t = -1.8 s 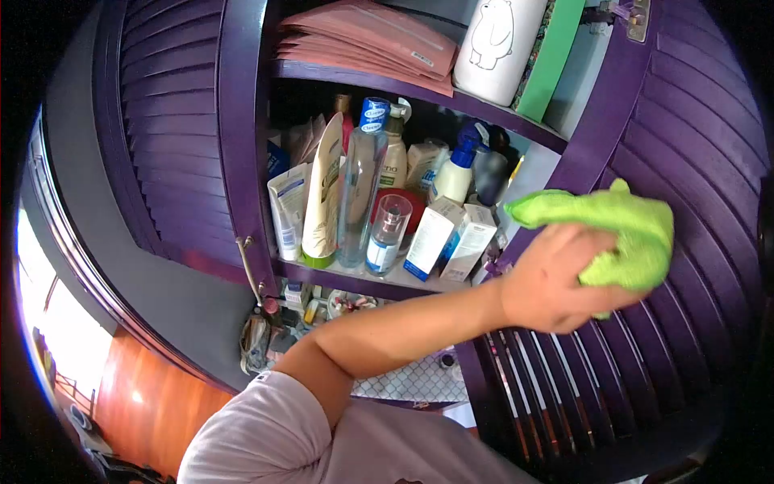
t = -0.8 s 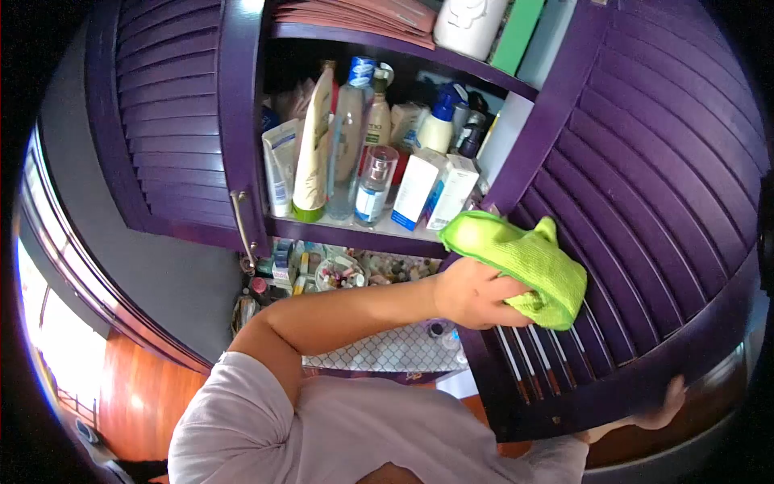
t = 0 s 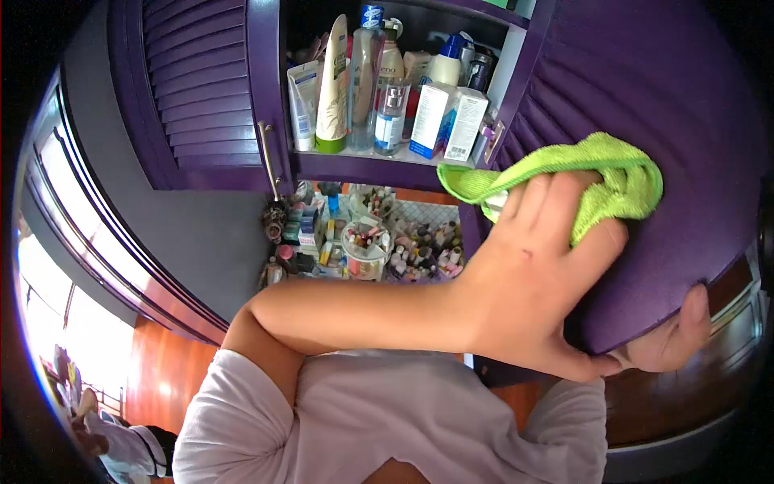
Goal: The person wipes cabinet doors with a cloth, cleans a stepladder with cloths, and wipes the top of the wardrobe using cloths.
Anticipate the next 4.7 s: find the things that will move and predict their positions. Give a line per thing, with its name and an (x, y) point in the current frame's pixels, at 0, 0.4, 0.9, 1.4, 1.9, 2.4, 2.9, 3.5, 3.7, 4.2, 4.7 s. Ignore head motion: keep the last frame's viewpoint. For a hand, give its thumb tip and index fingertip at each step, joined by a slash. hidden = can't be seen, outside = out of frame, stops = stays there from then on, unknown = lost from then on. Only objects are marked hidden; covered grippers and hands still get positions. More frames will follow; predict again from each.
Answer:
green microfiber cloth: (580, 175) (491, 143) (235, 135) (170, 118) (226, 132) (231, 154) (230, 153) (401, 129) (618, 151) (745, 198) (743, 156)
purple louvered cabinet door: (641, 133) (611, 127) outside outside (424, 22) stops
purple louvered cabinet door: hidden hidden (672, 124) (672, 124) (672, 124) (672, 124) (672, 124) (716, 198) (719, 195) (730, 163) (725, 183)
left hand: (591, 353)/(620, 235) (499, 341)/(527, 201) (321, 231)/(282, 145) (248, 130)/(201, 80) (296, 139)/(250, 126) (277, 163)/(234, 147) (270, 157)/(232, 142) (402, 146)/(377, 128) (615, 165)/(625, 150) (637, 199)/(651, 166) (625, 202)/(630, 166)
right hand: (636, 313)/(688, 244) (635, 318)/(660, 150) (306, 205)/outside (261, 93)/outside (341, 147)/(362, 84) (548, 175)/(574, 164) (604, 206)/(624, 215) (678, 282)/(677, 289) (678, 289)/(690, 307) (725, 208)/(745, 186) (734, 149)/(739, 140)

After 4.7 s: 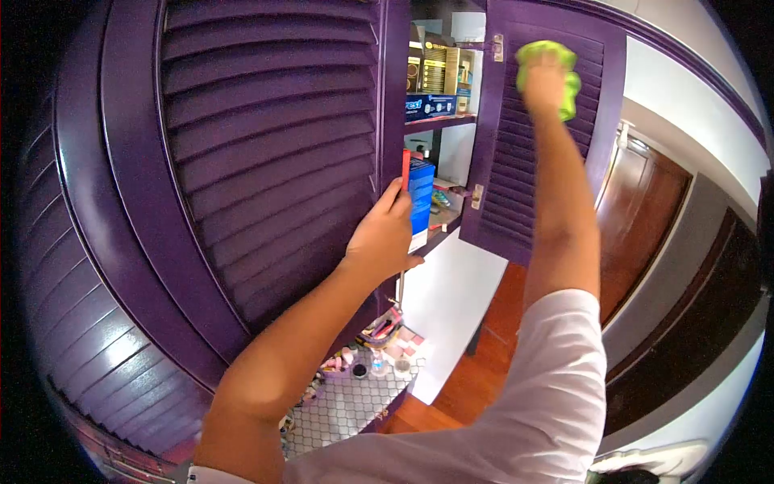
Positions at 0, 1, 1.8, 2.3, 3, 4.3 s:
green microfiber cloth: (548, 70) (546, 133) (450, 288) (483, 387) outside (253, 392)
purple louvered cabinet door: (284, 163) (284, 163) (276, 174) (387, 306) (155, 422) (135, 406)
purple louvered cabinet door: (544, 139) (561, 174) stops
left hand: (418, 262)/(399, 215) (417, 262)/(398, 218) (423, 265)/(400, 220) (508, 379)/(495, 329) unknown
right hand: (532, 71)/(535, 55) (534, 156)/(530, 144) (466, 259)/(455, 248) (458, 365)/(448, 331) outside (223, 362)/(197, 307)

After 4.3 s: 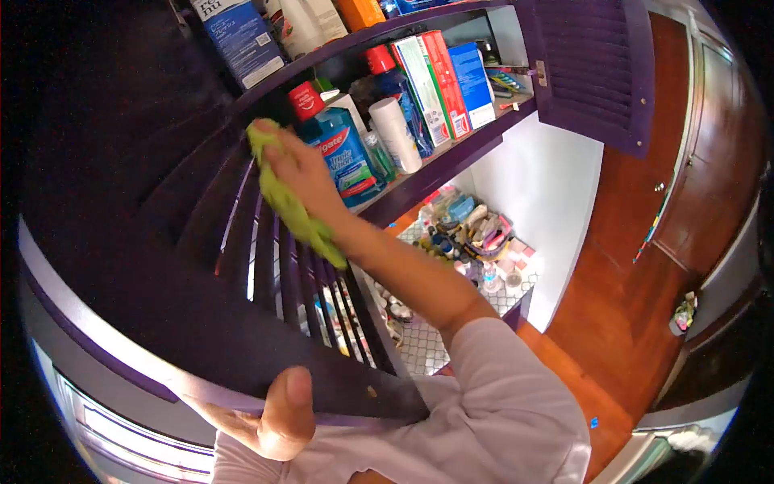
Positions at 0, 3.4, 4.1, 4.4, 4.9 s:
green microfiber cloth: (288, 200) hidden (479, 259) (555, 173) (632, 163)
purple louvered cabinet door: (206, 242) hidden (305, 82) (309, 116) (358, 99)
purple louvered cabinet door: (593, 67) (593, 67) (593, 67) (593, 67) (587, 30)

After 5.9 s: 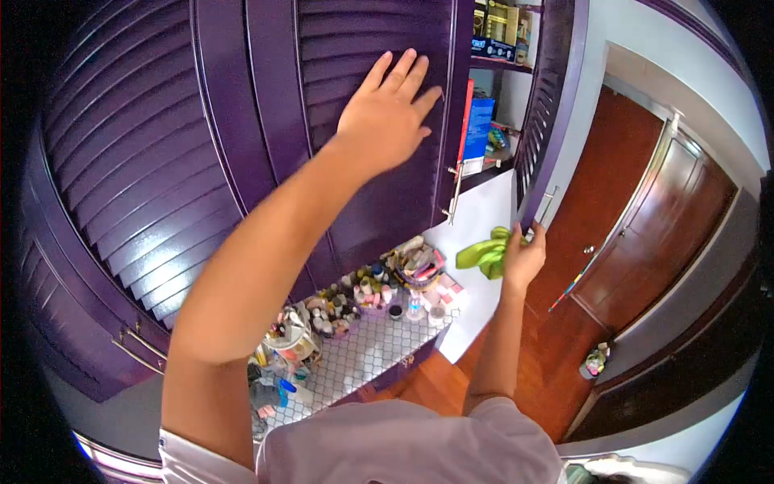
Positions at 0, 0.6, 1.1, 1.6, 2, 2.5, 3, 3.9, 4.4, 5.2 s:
green microfiber cloth: (487, 254) (418, 265) (300, 403) (257, 414) (305, 444) (308, 449) (309, 451) (307, 446) stops
purple louvered cabinet door: (547, 109) (469, 86) (447, 133) hidden hidden hidden hidden hidden hidden hidden
left hand: (425, 129)/(439, 90) (306, 409)/(308, 401) outside stops
right hand: (518, 225)/(531, 222) (441, 232)/(463, 201) (286, 395)/(275, 386) (238, 416)/(228, 406) (297, 453)/(280, 453) stops

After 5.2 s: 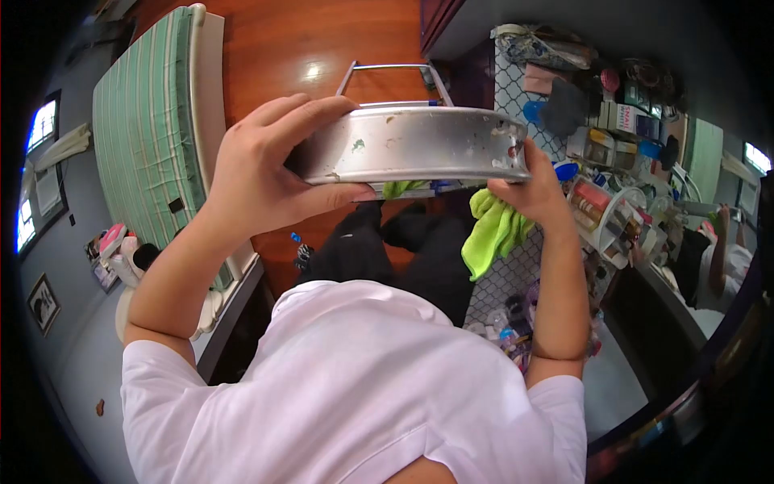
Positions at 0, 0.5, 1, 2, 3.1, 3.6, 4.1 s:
green microfiber cloth: (493, 230) (495, 229) (493, 230) (371, 233) (309, 228) (297, 197) (327, 138)
aluminum stepladder: (399, 151) (399, 151) (399, 151) (399, 151) (354, 188) (352, 171) (350, 130)
left hand: (359, 197)/(347, 106) (357, 189)/(337, 102) (351, 168)/(330, 115) (234, 182)/(221, 139) (254, 205)/(256, 201) (278, 144)/(284, 139) (348, 109)/(355, 111)
right hand: (490, 180)/(499, 128) (486, 173)/(492, 138) (484, 174)/(492, 147) (376, 219)/(383, 213) (318, 224)/(327, 219) (309, 182)/(317, 174) (345, 140)/(347, 128)

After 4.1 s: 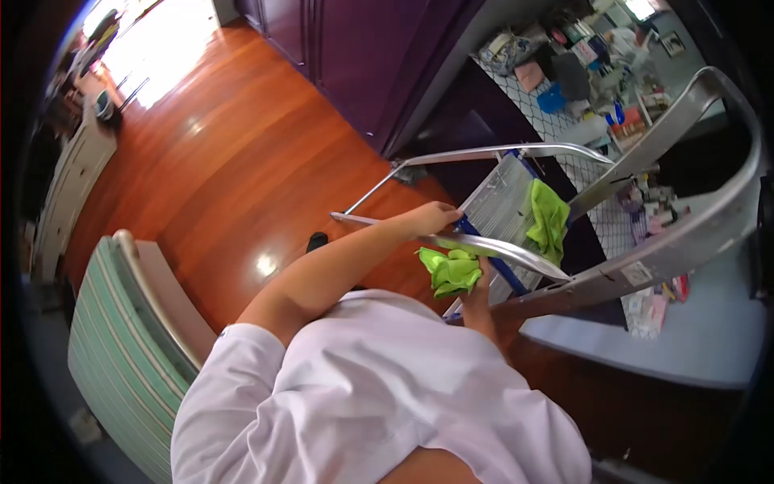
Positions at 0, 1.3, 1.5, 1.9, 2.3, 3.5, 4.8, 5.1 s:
green microfiber cloth: (451, 271) (450, 276) (447, 275) (457, 273) (458, 279) (429, 285) (436, 274) (432, 278)
left hand: (462, 213)/(458, 215) (482, 216)/(474, 213) (496, 190)/(492, 203) (495, 179)/(503, 206) (494, 181)/(492, 208) (486, 196)/(474, 213) (498, 203)/(490, 215) (469, 215)/(456, 238)
right hand: (480, 252)/(464, 242) (493, 256)/(475, 251) (488, 252)/(474, 248) (497, 249)/(489, 250) (501, 264)/(491, 261) (459, 254)/(472, 252) (452, 244)/(464, 254) (460, 251)/(469, 260)

